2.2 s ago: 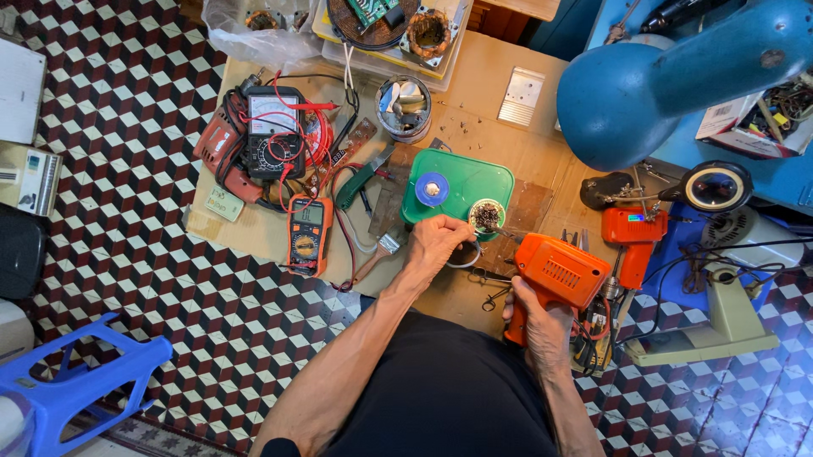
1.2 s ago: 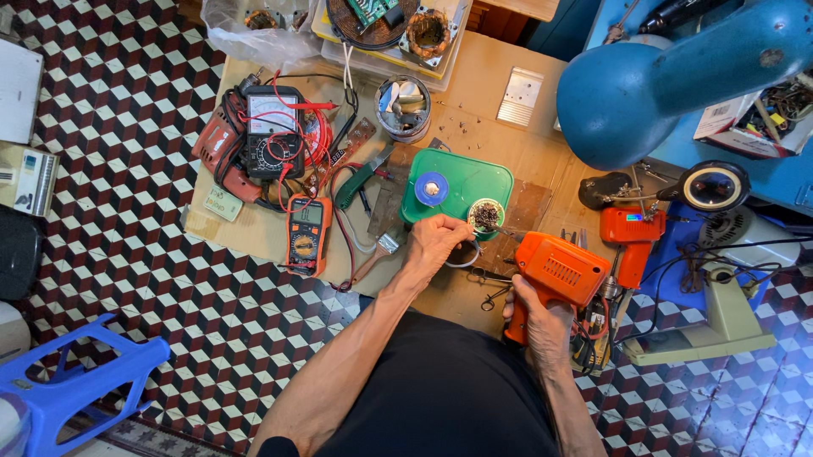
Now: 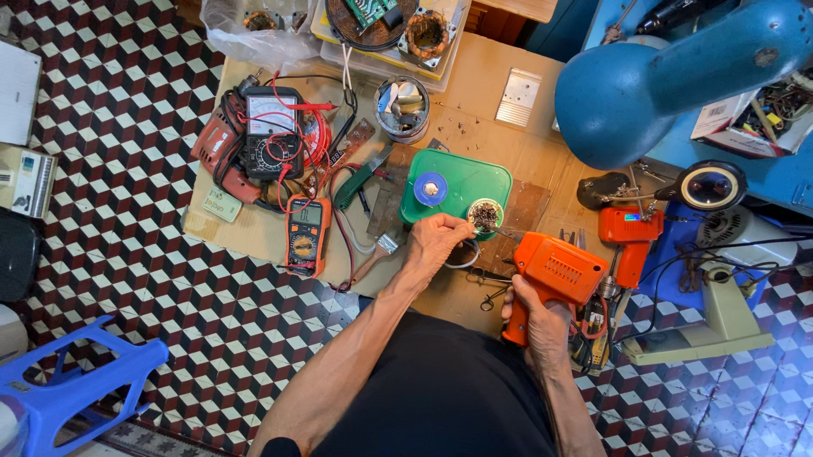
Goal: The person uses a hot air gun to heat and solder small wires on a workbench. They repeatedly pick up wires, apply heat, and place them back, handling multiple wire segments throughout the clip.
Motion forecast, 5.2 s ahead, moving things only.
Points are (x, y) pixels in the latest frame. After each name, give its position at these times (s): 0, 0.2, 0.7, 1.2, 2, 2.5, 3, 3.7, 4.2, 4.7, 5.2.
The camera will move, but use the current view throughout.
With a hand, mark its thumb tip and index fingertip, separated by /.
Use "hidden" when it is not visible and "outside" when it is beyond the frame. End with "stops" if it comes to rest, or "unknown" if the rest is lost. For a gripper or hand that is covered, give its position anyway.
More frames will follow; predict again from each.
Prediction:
orange soldering gun: (553, 272) (552, 272) (573, 267) (546, 226) (564, 232) stops
short white wire: (467, 260) (467, 261) (466, 258) (465, 265) (497, 268) (495, 289) (499, 290) (490, 310) (487, 286) stops
left hand: (469, 227)/(467, 229) (470, 227)/(467, 229) (467, 228)/(465, 230) (455, 258)/(456, 260) (488, 258)/(490, 255) (491, 269)/(494, 263) (497, 272)/(495, 264) (497, 281)/(503, 261) (468, 250)/(475, 247) stops
right hand: (518, 282)/(518, 275) (519, 282)/(519, 274) (543, 269)/(534, 265) (524, 218)/(516, 223) (537, 271)/(530, 250) (518, 268)/(521, 237) (514, 268)/(524, 245) (507, 277)/(515, 261) (501, 254)/(494, 244) (490, 252)/(484, 245) (495, 252)/(488, 248)

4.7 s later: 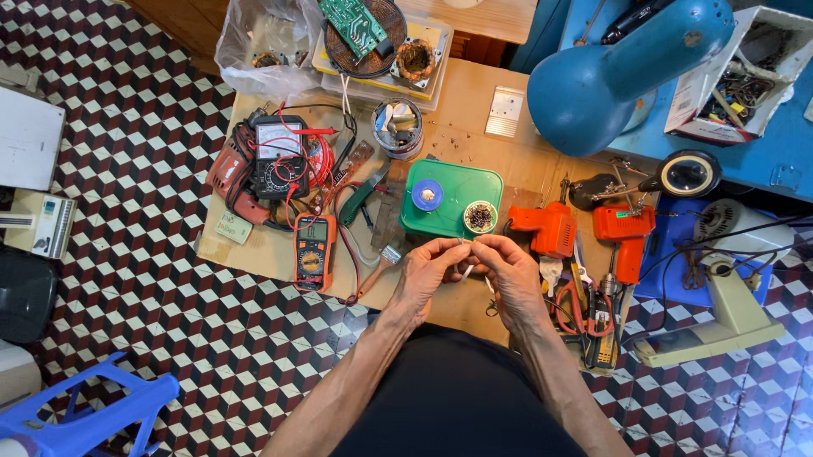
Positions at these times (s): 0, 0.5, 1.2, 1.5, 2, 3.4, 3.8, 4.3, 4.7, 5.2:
orange soldering gun: (549, 228) (549, 228) (549, 228) (549, 228) (549, 228) (549, 228) (548, 223) (554, 233) (624, 274) (563, 263)
short white wire: (478, 274) (481, 276) (477, 276) (474, 279) (481, 274) (467, 274) (462, 253) (466, 255) (488, 246) (491, 253)
left hand: (462, 247)/(467, 249) (465, 246)/(468, 248) (467, 243)/(471, 247) (467, 243)/(469, 246) (469, 243)/(472, 245) (463, 252)/(466, 252) (442, 243)/(439, 242) (442, 239)/(443, 239) (460, 231)/(460, 231) (467, 228)/(462, 228)
right hand: (481, 247)/(476, 241) (485, 246)/(479, 244) (471, 259)/(481, 242) (478, 260)/(481, 251) (480, 264)/(490, 248) (481, 254)/(474, 259) (538, 237)/(526, 242) (553, 214)/(537, 224) (563, 278)/(572, 269) (525, 279)/(530, 271)

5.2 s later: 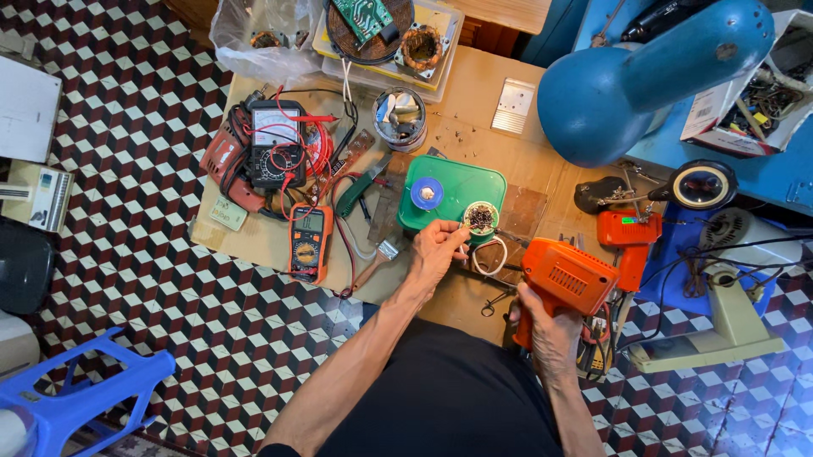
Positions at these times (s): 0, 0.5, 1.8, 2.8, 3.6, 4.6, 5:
orange soldering gun: (563, 278) (554, 272) (553, 269) (549, 269) (549, 269) (563, 273) (568, 267)
short white wire: (489, 256) (489, 256) (486, 255) (486, 253) (487, 255) (486, 256) (473, 267)
left hand: (466, 230)/(461, 229) (467, 229)/(462, 228) (467, 226)/(462, 227) (468, 226)/(463, 227) (467, 227)/(462, 228) (470, 227)/(466, 224) (475, 259)/(475, 251)
right hand: (523, 290)/(529, 281) (517, 283)/(523, 273) (516, 281)/(518, 273) (511, 280)/(514, 271) (511, 280)/(514, 272) (528, 279)/(521, 278) (549, 265)/(535, 268)

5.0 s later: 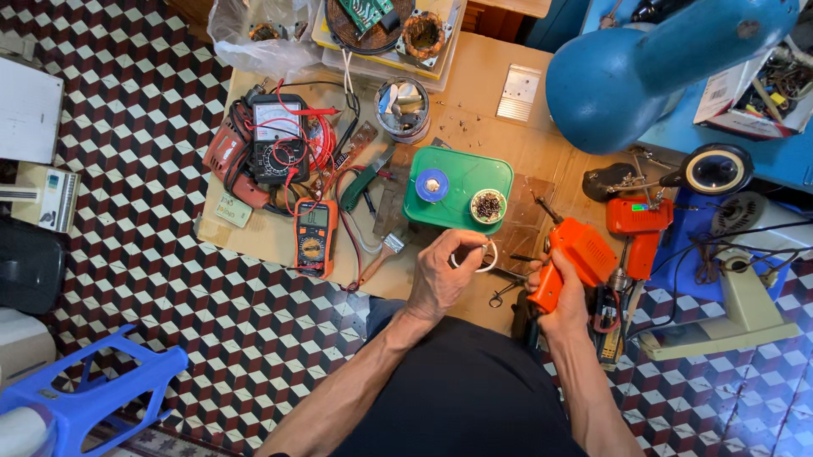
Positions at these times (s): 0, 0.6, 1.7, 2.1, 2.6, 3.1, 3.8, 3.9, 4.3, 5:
orange soldering gun: (578, 255) (556, 248) (561, 232) stops
short white wire: (480, 258) (486, 245) (496, 284) (494, 287) (494, 288) (491, 278) (492, 285) (487, 277) (492, 255) (497, 246)
left hand: (482, 249)/(482, 241) (483, 281)/(485, 268) (481, 253)/(481, 255) (475, 255)/(477, 260) (474, 252)/(479, 259) (480, 256)/(480, 256) (486, 267)/(485, 262) (488, 272)/(485, 263) (487, 282)/(494, 267) (481, 256)/(473, 247)
right hand: (558, 254)/(544, 257) (543, 241)/(533, 243) (517, 249)/(517, 225) (502, 253)/(505, 226) (494, 258)/(496, 236) (499, 254)/(497, 242) (502, 257)/(496, 257) (502, 257)/(497, 258) (503, 259)/(497, 265) (495, 251)/(490, 258)

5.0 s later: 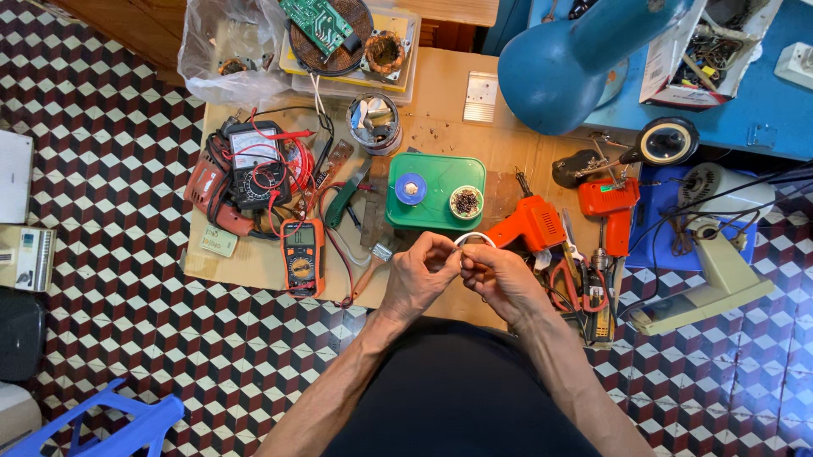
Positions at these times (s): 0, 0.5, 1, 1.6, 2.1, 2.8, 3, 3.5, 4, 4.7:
orange soldering gun: (533, 223) (533, 223) (539, 227) (591, 255) (547, 235) (539, 244) (537, 244) stops
short white wire: (473, 244) (470, 264) (472, 248) stops
left hand: (459, 254)/(451, 247) (451, 245)/(451, 244) (449, 226)/(451, 227) (455, 207)/(456, 206) (450, 203)/(450, 205) (449, 210)/(450, 214) stops
right hand: (472, 249)/(468, 256) (482, 236)/(479, 244) (514, 240)/(514, 241) (540, 265)/(544, 257) (514, 252)/(514, 248) (504, 256)/(505, 252) (502, 257)/(503, 253) stops

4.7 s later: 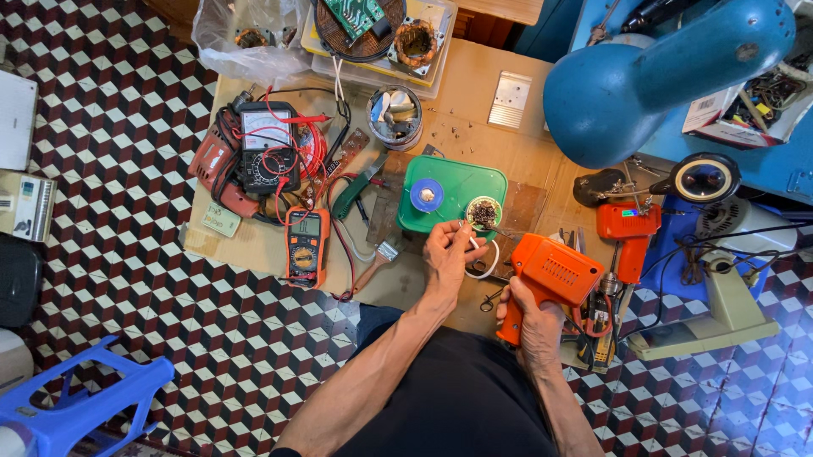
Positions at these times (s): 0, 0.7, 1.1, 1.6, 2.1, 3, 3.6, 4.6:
orange soldering gun: (551, 273) (558, 273) (579, 276) (557, 247) (556, 243) (563, 233) stops
short white wire: (483, 259) (483, 260) (487, 259) (481, 257) (500, 278) (514, 283) (444, 284) (406, 289)
left hand: (465, 226)/(465, 226) (464, 225)/(465, 228) (463, 228)/(464, 228) (498, 276)/(491, 267) (522, 331)/(524, 322) (507, 299)/(503, 287) (403, 237)/(403, 219) (386, 250)/(396, 233)
right hand: (514, 281)/(513, 277) (523, 280)/(519, 279) (547, 280)/(539, 275) (545, 238)/(531, 241) (529, 252)/(516, 261) (533, 298)/(533, 276) (482, 326)/(470, 312) (414, 300)/(407, 288)

